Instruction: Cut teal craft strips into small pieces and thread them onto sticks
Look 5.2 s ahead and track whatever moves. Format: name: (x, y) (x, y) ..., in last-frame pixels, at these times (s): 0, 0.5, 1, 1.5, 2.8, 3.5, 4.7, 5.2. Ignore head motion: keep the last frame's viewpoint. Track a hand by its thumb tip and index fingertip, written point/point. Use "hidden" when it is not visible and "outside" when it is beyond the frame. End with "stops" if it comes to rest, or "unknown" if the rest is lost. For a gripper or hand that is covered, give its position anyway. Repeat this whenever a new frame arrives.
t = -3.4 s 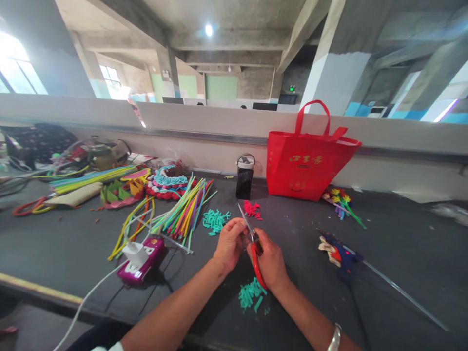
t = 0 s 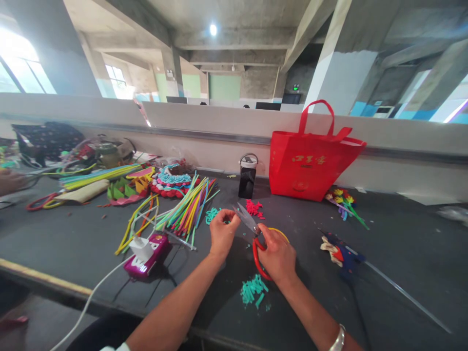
scissors with red and yellow handles: (259, 235) (259, 234) (260, 233) (257, 239) (273, 230) (279, 229) (282, 228) (265, 233)
small teal pipe cleaner piece: (236, 213) (237, 212) (237, 211) (238, 212) (258, 232) (260, 236) (257, 226) (243, 213)
left hand: (238, 217)/(237, 218) (236, 217)/(237, 219) (235, 218)/(236, 218) (238, 216)/(237, 219) (257, 236)/(259, 239) (259, 234)/(259, 240) (256, 230)/(254, 230) (245, 219)/(242, 217)
right hand: (261, 239)/(259, 226) (260, 240)/(259, 225) (262, 237)/(260, 226) (252, 240)/(254, 229) (263, 231)/(268, 219) (264, 231)/(269, 219) (270, 227)/(274, 218) (261, 234)/(262, 221)

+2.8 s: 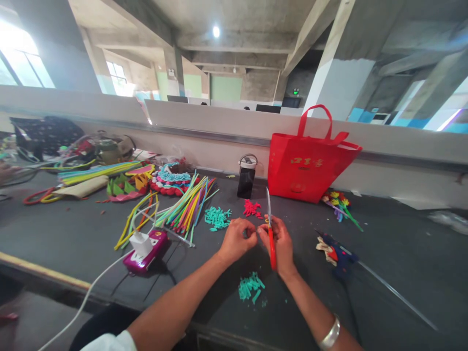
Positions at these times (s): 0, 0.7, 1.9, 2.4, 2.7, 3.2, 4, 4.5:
scissors with red and yellow handles: (271, 228) (276, 227) (279, 227) (262, 231) (257, 232) stops
small teal pipe cleaner piece: (256, 230) (258, 234) (255, 224) (242, 212) (240, 211) (243, 216) stops
left hand: (255, 234)/(256, 237) (257, 232)/(257, 238) (254, 228)/(252, 228) (243, 217)/(241, 216) (241, 215)/(239, 216) (246, 218)/(244, 218) (248, 221)/(246, 218) (248, 220)/(247, 221)
right hand: (260, 229)/(266, 218) (262, 229)/(267, 218) (267, 225)/(272, 217) (259, 232)/(260, 220) (257, 234)/(256, 221) stops

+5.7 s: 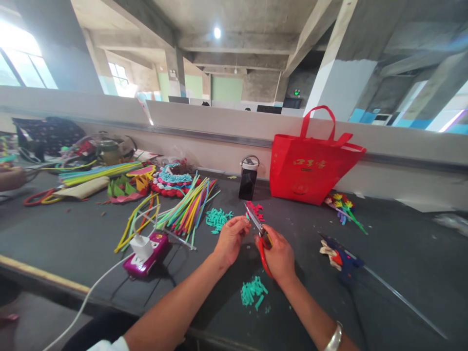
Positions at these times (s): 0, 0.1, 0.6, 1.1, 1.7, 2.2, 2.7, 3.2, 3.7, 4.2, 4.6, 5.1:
scissors with red and yellow handles: (261, 235) (260, 235) (259, 236) (259, 235) (264, 235) (276, 232) (277, 232) (279, 230) (278, 230) (282, 229) (276, 231) (277, 230)
small teal pipe cleaner piece: (247, 217) (247, 218) (245, 219) (245, 220) (249, 220) (259, 233) (261, 235) (262, 235) (263, 237) (266, 233) (262, 235) (256, 224)
left hand: (249, 222)/(248, 222) (249, 222)/(248, 222) (249, 223)/(248, 223) (249, 224)/(248, 225) (250, 226)/(250, 225) (259, 239)/(258, 239) (259, 239)/(259, 241) (257, 238)/(257, 238) (264, 240)/(262, 243) (256, 244)/(258, 239) (262, 239)/(260, 240) (255, 231)/(254, 231)
right hand: (258, 237)/(261, 228) (258, 237)/(260, 228) (258, 239)/(259, 228) (259, 239)/(259, 229) (261, 235)/(261, 228) (264, 234)/(267, 220) (266, 234)/(267, 221) (267, 232)/(269, 221) (266, 231)/(270, 221) (271, 229)/(274, 219) (265, 233)/(268, 222) (266, 231)/(269, 221)

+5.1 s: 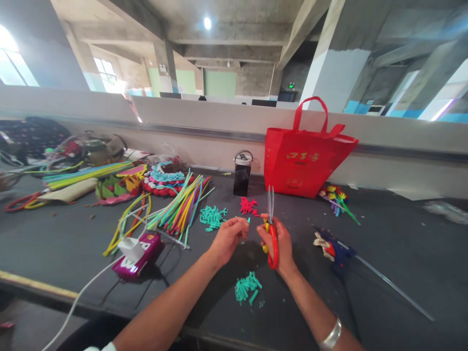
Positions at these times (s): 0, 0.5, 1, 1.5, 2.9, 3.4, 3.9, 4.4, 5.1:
scissors with red and yellow handles: (271, 226) (254, 234) (254, 237) (254, 236) (266, 229) (273, 228) stops
small teal pipe cleaner piece: (249, 220) (240, 213) (243, 217) (244, 218) (254, 231) (252, 228) (250, 224) (247, 222) (226, 211)
left hand: (248, 228)/(247, 228) (240, 217)/(241, 219) (243, 220)/(243, 221) (244, 220)/(244, 221) (251, 236)/(253, 238) (249, 233)/(250, 233) (248, 232)/(249, 231) (245, 227)/(245, 228) (226, 214)/(225, 209)
right hand: (259, 227)/(262, 217) (251, 236)/(251, 223) (252, 238)/(250, 224) (250, 238)/(248, 226) (258, 230)/(261, 219) (262, 227)/(267, 217) (262, 227)/(266, 216) (260, 229)/(264, 218) (262, 226)/(266, 217)

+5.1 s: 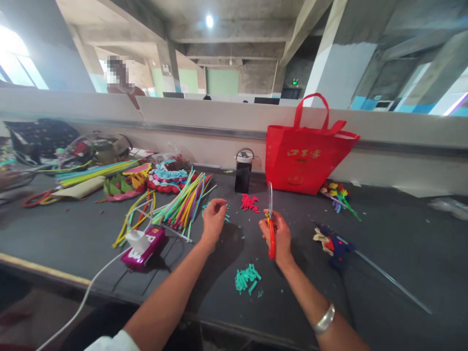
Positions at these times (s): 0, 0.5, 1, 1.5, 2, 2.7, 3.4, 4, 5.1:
left hand: (226, 209)/(226, 204) (247, 223)/(247, 220) unknown

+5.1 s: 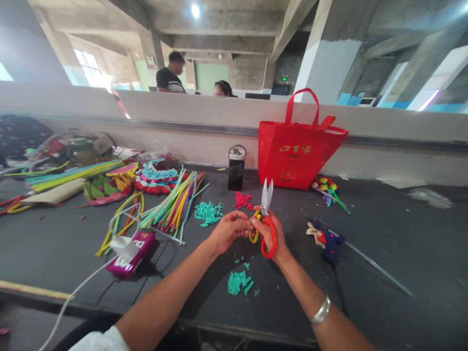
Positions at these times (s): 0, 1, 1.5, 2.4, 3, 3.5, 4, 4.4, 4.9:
scissors with red and yellow handles: (264, 216) (276, 212) (273, 214) (255, 222) (252, 224) (252, 223) (252, 223) (256, 222) (262, 219)
small teal pipe cleaner piece: (249, 220) (261, 217) (256, 221) (238, 204) (237, 208) (237, 208) (237, 208) (236, 205) (249, 221)
left hand: (252, 224)/(247, 220) (265, 276)/(270, 274) (248, 218)/(249, 217) (240, 209)/(238, 208) (241, 212)/(239, 213) (241, 212)/(240, 212) (241, 213)/(240, 212) (239, 211)/(238, 210) (249, 225)/(248, 226)
right hand: (254, 220)/(256, 210) (265, 213)/(268, 205) (262, 215)/(265, 207) (252, 225)/(253, 212) (251, 230)/(249, 215) (252, 229)/(249, 215) (253, 229)/(248, 217) (253, 224)/(252, 215) (253, 221)/(256, 210)

